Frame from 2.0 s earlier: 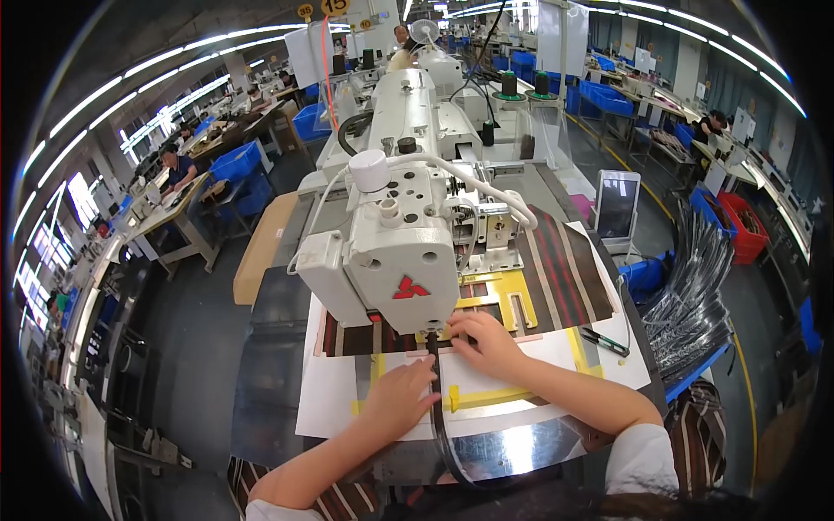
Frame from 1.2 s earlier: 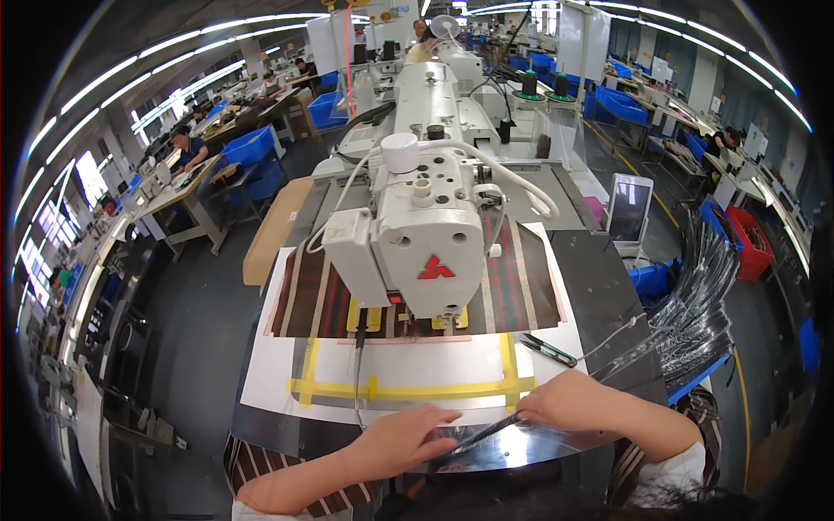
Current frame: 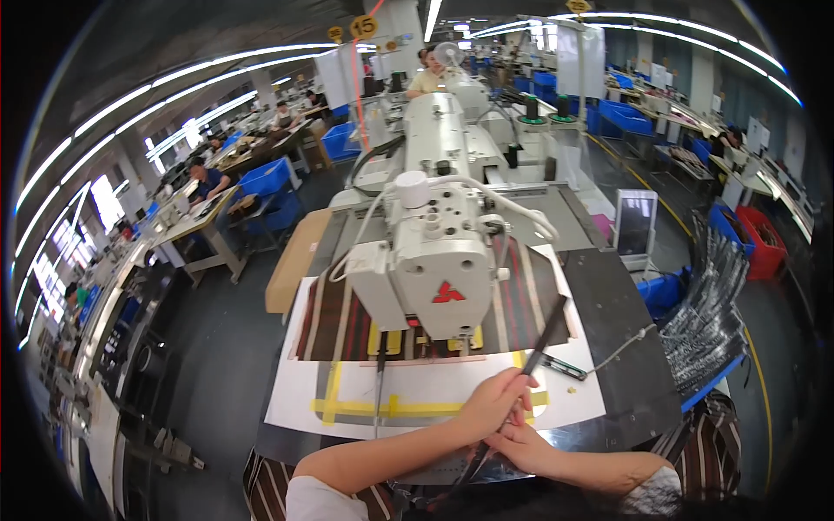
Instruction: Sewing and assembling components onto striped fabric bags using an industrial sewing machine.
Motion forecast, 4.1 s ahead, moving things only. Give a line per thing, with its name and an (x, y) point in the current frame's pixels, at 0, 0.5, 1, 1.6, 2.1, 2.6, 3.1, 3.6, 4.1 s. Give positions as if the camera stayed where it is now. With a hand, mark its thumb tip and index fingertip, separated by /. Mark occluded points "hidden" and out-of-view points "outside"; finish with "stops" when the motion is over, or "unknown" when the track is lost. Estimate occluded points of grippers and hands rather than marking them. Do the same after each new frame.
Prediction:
dark plastic-wrapped handle strap: (476, 458) (472, 457) (453, 463) (441, 466) (448, 462) (443, 474) (438, 468) (446, 472) (453, 475)
left hand: (523, 377)/(534, 384) (492, 399)/(502, 411) (463, 390)/(482, 372) (449, 390)/(465, 370) (450, 393)/(466, 375) (450, 384)/(466, 363) (456, 385)/(465, 362) (464, 386)/(465, 362) (469, 385)/(469, 362)
right hand: (485, 432)/(474, 449) (504, 318)/(497, 338) (471, 327)/(475, 339) (465, 347)/(462, 331) (462, 347)/(457, 330) (467, 352)/(464, 340) (467, 344)/(464, 331) (473, 339)/(468, 333) (481, 337)/(470, 330)

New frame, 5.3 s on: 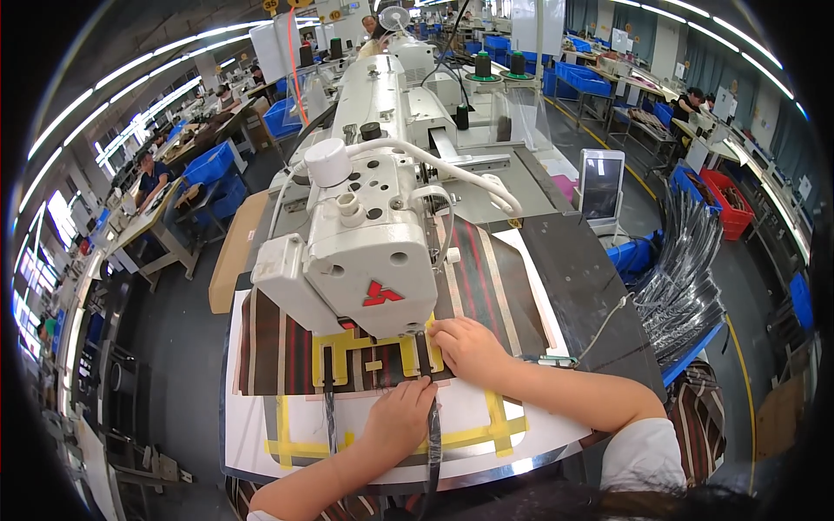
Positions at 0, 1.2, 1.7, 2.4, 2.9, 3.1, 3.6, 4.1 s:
brown striped fabric bag panel: (437, 302) (437, 302) (437, 302) (437, 302) (437, 302) (437, 302) (479, 287) (492, 291)
dark plastic-wrapped handle strap: (430, 488) (427, 492) (451, 503) (511, 503) stops
green and black thread snips: (550, 361) (550, 361) (594, 341) (520, 343) (514, 336) (532, 358) (436, 384) (445, 382)
left hand: (428, 408)/(430, 385) (413, 391)/(422, 367) (454, 387)/(465, 361) (470, 335)/(466, 333) (474, 344)/(469, 340) (474, 399)/(474, 392) (354, 330)/(338, 312) (360, 326)/(339, 312)
right hand: (444, 347)/(438, 341) (459, 373)/(450, 361) (590, 332)/(587, 322) (501, 341)/(519, 335) (501, 336)/(516, 324) (535, 358)/(534, 341) (453, 373)/(450, 360) (459, 370)/(462, 361)

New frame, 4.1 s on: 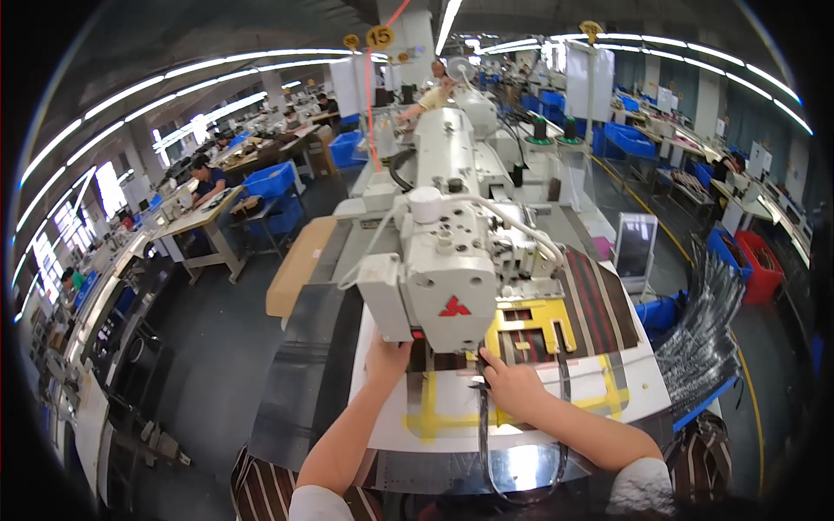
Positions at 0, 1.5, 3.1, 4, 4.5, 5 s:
brown striped fabric bag panel: (528, 326) (286, 379) (616, 352) (693, 498) (677, 511) (684, 518)
dark plastic-wrapped handle strap: (524, 500) (361, 473) hidden hidden hidden hidden
green and black thread snips: (481, 383) (429, 379) hidden hidden hidden (481, 390)
left hand: (409, 339)/(393, 325) (169, 426)/(173, 423) (674, 103)/(625, 95) (647, 464)/(659, 448) (530, 421)/(534, 422) (503, 426)/(512, 420)
right hand: (491, 387)/(494, 378) (423, 390)/(441, 379) (599, 392)/(575, 380) outside outside (665, 480)/(664, 482)

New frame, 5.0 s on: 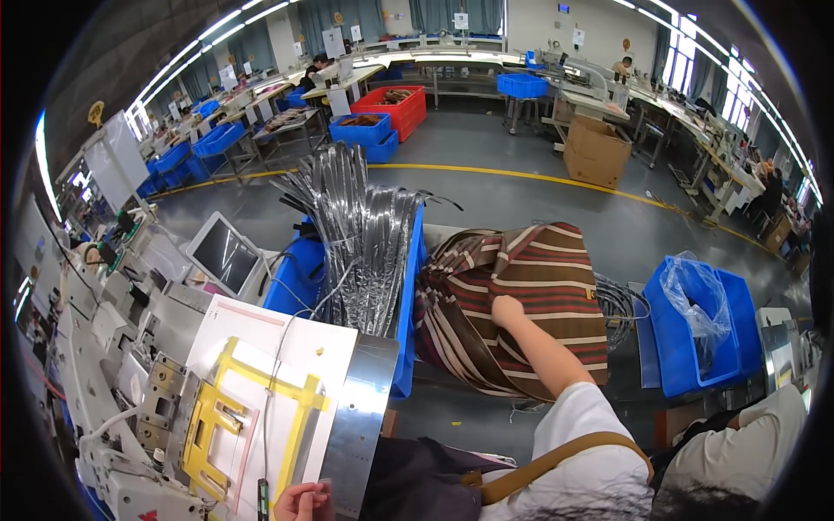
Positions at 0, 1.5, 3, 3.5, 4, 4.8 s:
brown striped fabric bag panel: (547, 302) hidden (484, 283) stops
green and black thread snips: (263, 499) (289, 473) (291, 373) (291, 373) (291, 373) hidden
brown striped fabric bag panel: hidden outside hidden outside outside (292, 516)
right hand: (489, 313)/(491, 313) (291, 469)/(279, 476) outside outside outside/(187, 518) (262, 434)/(270, 414)

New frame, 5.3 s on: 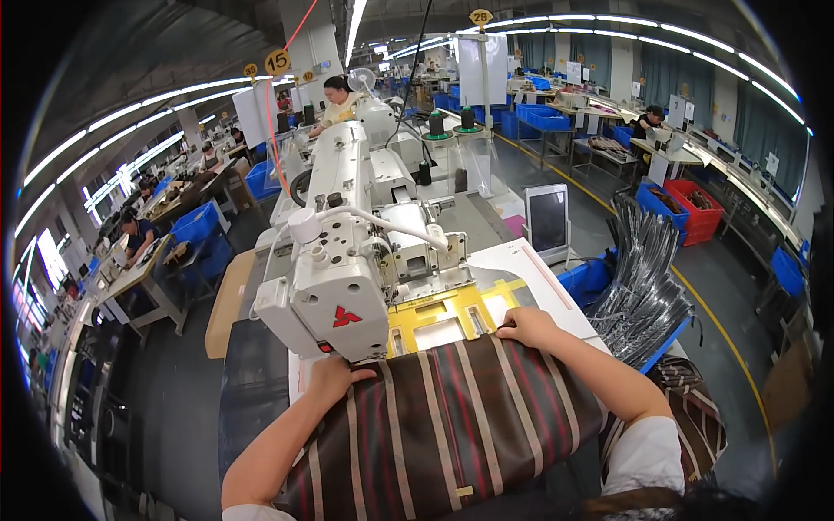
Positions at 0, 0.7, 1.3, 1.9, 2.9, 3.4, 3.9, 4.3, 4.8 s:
brown striped fabric bag panel: (443, 423) (446, 427) (448, 393) (451, 349) (469, 321) (463, 324) (453, 328) (458, 330) (459, 334)
left hand: (376, 371)/(352, 368) (375, 364)/(362, 357) (367, 349)/(359, 334) unknown
right hand: (496, 335)/(508, 329) (501, 328)/(513, 323) (494, 297)/(505, 294) (497, 263)/(506, 252) (520, 323)/(520, 310) (543, 326)/(542, 308) (519, 327)/(522, 298) unknown

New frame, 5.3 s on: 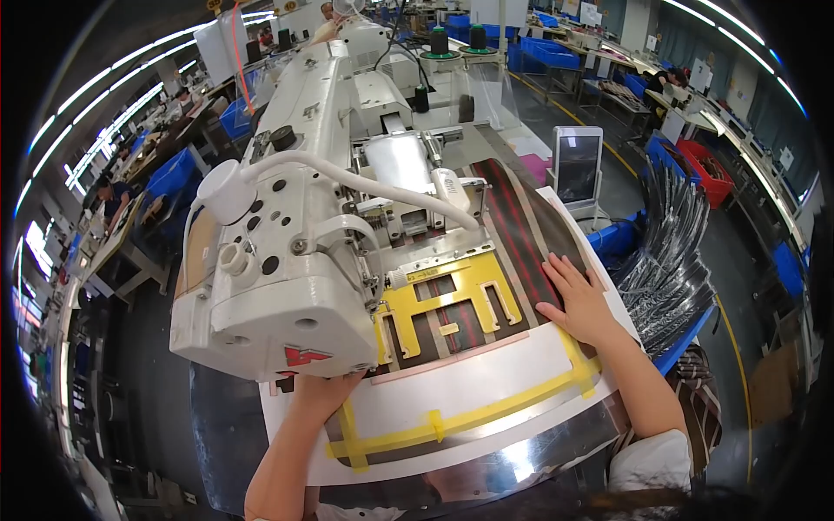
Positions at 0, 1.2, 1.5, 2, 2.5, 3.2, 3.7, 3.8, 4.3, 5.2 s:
brown striped fabric bag panel: (467, 306) (454, 306) (462, 304) (465, 300) (459, 303) (463, 287) (471, 279) stops
dark plastic-wrapped handle strap: hidden hidden hidden hidden hidden hidden hidden (656, 284) (696, 274) (455, 415)
left hand: (360, 365)/(348, 351) (359, 365)/(349, 345) (364, 362)/(351, 341) (359, 358)/(341, 334) (357, 359)/(345, 338) (340, 360)/(322, 338) (338, 354)/(320, 331) (338, 353)/(320, 329) (361, 392)/(354, 369) (461, 423)/(474, 425)

